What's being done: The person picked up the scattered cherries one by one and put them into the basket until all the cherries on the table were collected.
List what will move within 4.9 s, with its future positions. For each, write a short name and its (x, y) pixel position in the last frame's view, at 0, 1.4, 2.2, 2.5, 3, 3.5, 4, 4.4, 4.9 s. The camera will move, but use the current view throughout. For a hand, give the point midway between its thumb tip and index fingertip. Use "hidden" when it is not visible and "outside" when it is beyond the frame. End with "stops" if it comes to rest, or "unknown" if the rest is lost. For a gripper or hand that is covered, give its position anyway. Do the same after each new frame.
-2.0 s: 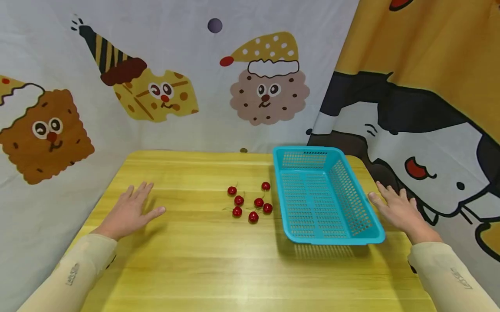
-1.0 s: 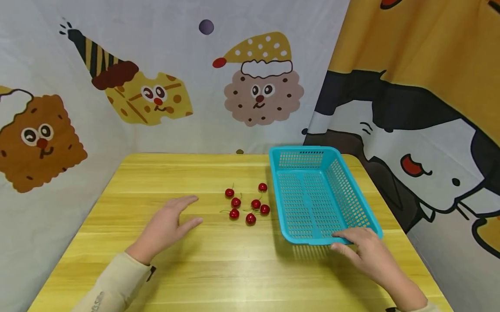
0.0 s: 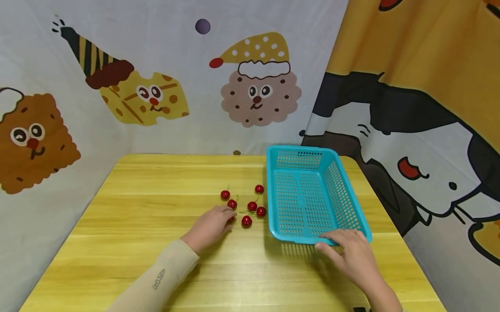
red cherry: (231, 218) (227, 220) (250, 217) (259, 217) (273, 222) (286, 220) (302, 216) (306, 218) (303, 221)
left hand: (236, 223) (233, 221) (256, 219) (265, 219) (280, 225) (293, 223) (309, 220) (313, 221) (309, 223)

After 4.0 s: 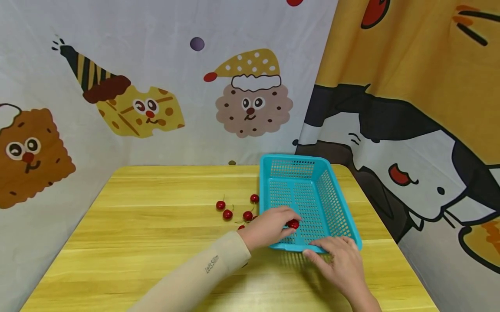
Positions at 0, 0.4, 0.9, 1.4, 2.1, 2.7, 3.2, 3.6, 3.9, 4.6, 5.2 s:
red cherry: (294, 224) (298, 226) (295, 229) (295, 229) (293, 231) (290, 233) stops
red cherry: (241, 228) (241, 228) (241, 228) (241, 228) (241, 228) (241, 228) (241, 228) (241, 228) (241, 228) (240, 235) (232, 234)
left hand: (301, 227) (305, 229) (302, 231) (302, 231) (300, 232) (300, 233) (283, 213) (235, 226) (245, 236) (246, 242) (239, 239)

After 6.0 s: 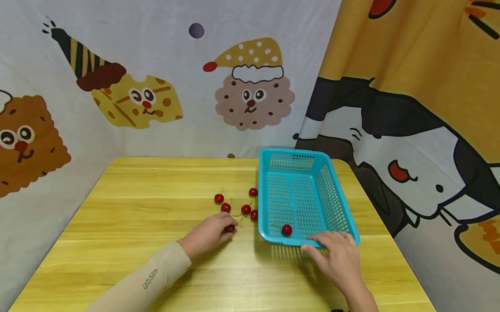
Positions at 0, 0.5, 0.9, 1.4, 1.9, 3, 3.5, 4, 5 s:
red cherry: (230, 228) (230, 228) (230, 227) (234, 221) (238, 219) (253, 215) (254, 211) (269, 212) (285, 222)
left hand: (237, 232) (237, 231) (237, 231) (241, 224) (245, 221) (259, 218) (260, 213) (276, 215) (293, 225)

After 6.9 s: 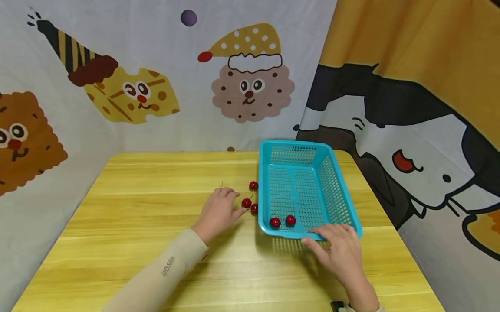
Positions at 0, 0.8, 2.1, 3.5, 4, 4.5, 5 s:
red cherry: hidden hidden (232, 206) (248, 210) (255, 216) stops
left hand: (243, 203) (237, 208) (238, 207) (255, 212) (260, 219) stops

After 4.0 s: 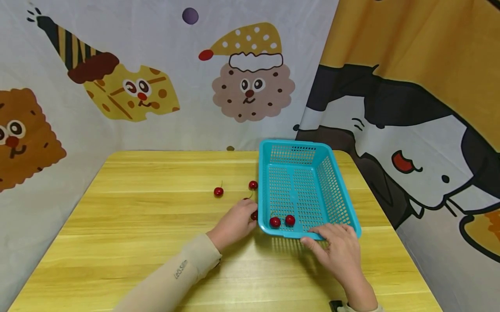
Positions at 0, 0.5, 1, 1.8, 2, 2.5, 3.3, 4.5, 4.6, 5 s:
red cherry: (255, 215) (256, 217) (256, 217) (250, 204) (250, 191) (258, 199) (273, 213) stops
red cherry: (254, 208) (254, 208) (254, 208) (254, 208) (254, 208) (255, 209) (255, 209) (242, 181) (247, 182) (278, 200)
left hand: (260, 218) (262, 219) (262, 219) (256, 205) (260, 194) (276, 206) (253, 210) (252, 180) (257, 181) (286, 202)

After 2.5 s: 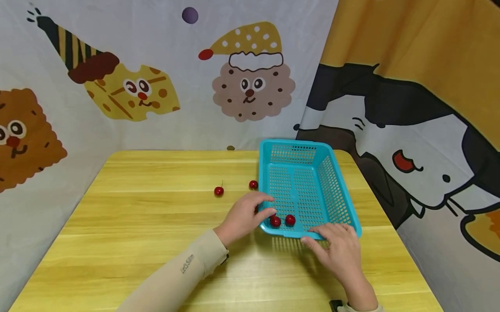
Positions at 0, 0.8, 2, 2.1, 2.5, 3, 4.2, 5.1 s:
red cherry: (258, 199) (274, 214) stops
red cherry: (255, 209) (255, 208) (242, 180) (247, 181) (278, 200) (287, 214) stops
red cherry: (240, 209) (240, 209) (240, 209) (240, 209) (240, 209) (240, 209) (240, 205) (285, 192)
left hand: (276, 206) (253, 209) (252, 180) (257, 181) (286, 202) (244, 177) (247, 204) (291, 187)

